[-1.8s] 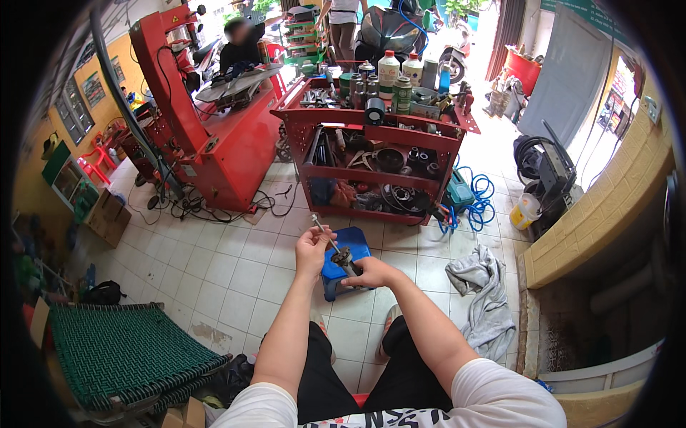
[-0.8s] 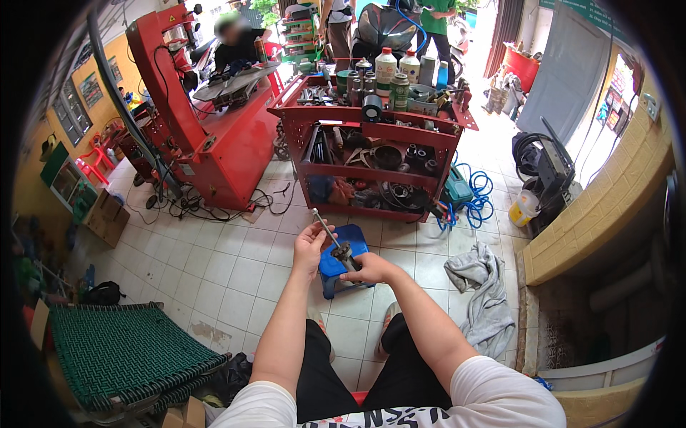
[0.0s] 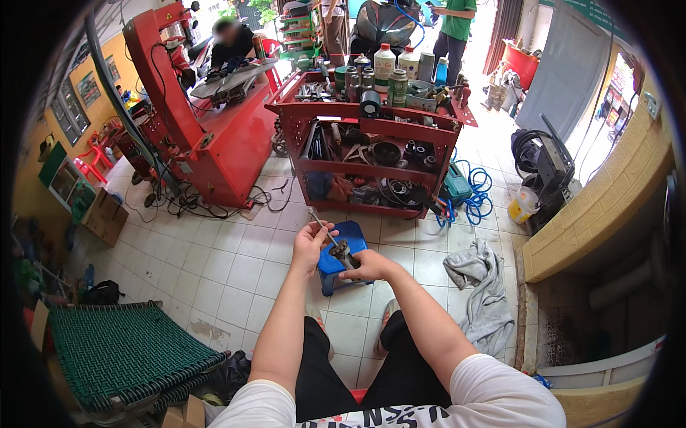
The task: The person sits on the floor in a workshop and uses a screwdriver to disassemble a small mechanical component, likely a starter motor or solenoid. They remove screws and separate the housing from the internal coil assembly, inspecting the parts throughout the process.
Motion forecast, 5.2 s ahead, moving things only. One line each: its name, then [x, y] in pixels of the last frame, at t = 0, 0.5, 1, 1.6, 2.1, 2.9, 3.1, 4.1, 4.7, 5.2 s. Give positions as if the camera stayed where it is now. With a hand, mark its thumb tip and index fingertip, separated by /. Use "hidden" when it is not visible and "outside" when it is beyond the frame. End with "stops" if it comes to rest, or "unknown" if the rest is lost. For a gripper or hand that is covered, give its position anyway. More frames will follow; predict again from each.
metal puller with long threaded bolt: [340, 249] [323, 238] [323, 235] [326, 234] stops
left hand: [325, 226]/[327, 222] [298, 221]/[297, 221] [300, 220]/[293, 222] [298, 219]/[295, 218] [302, 218]/[298, 215] [300, 218]/[299, 214] [305, 217]/[304, 210] [297, 216]/[299, 210] [298, 217]/[296, 212] [297, 219]/[294, 217]
right hand: [342, 277]/[356, 272] [354, 236]/[342, 258] [352, 234]/[343, 242] [357, 232]/[350, 239] stops

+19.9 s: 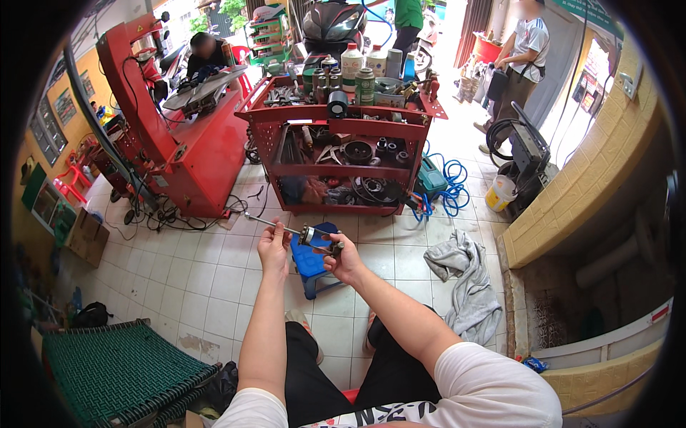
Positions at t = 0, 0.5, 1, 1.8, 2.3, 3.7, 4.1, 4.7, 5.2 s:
metal puller with long threaded bolt: [305, 234] [305, 237] [309, 234] [307, 235] [308, 235] [318, 245] [312, 250] [299, 263] [310, 251]
left hand: [279, 223]/[280, 222] [279, 224]/[277, 230] [280, 225]/[278, 219] [279, 225]/[275, 221] [280, 223]/[279, 220] [283, 225]/[291, 217] [282, 235]/[281, 234] [262, 232]/[275, 228] [271, 229]/[281, 219]
right hand: [334, 234]/[325, 238] [333, 235]/[324, 239] [336, 234]/[327, 238] [334, 234]/[325, 238] [335, 234]/[326, 238] [347, 247]/[338, 252] [343, 247]/[334, 253] [330, 262]/[319, 266] [341, 252]/[330, 255]

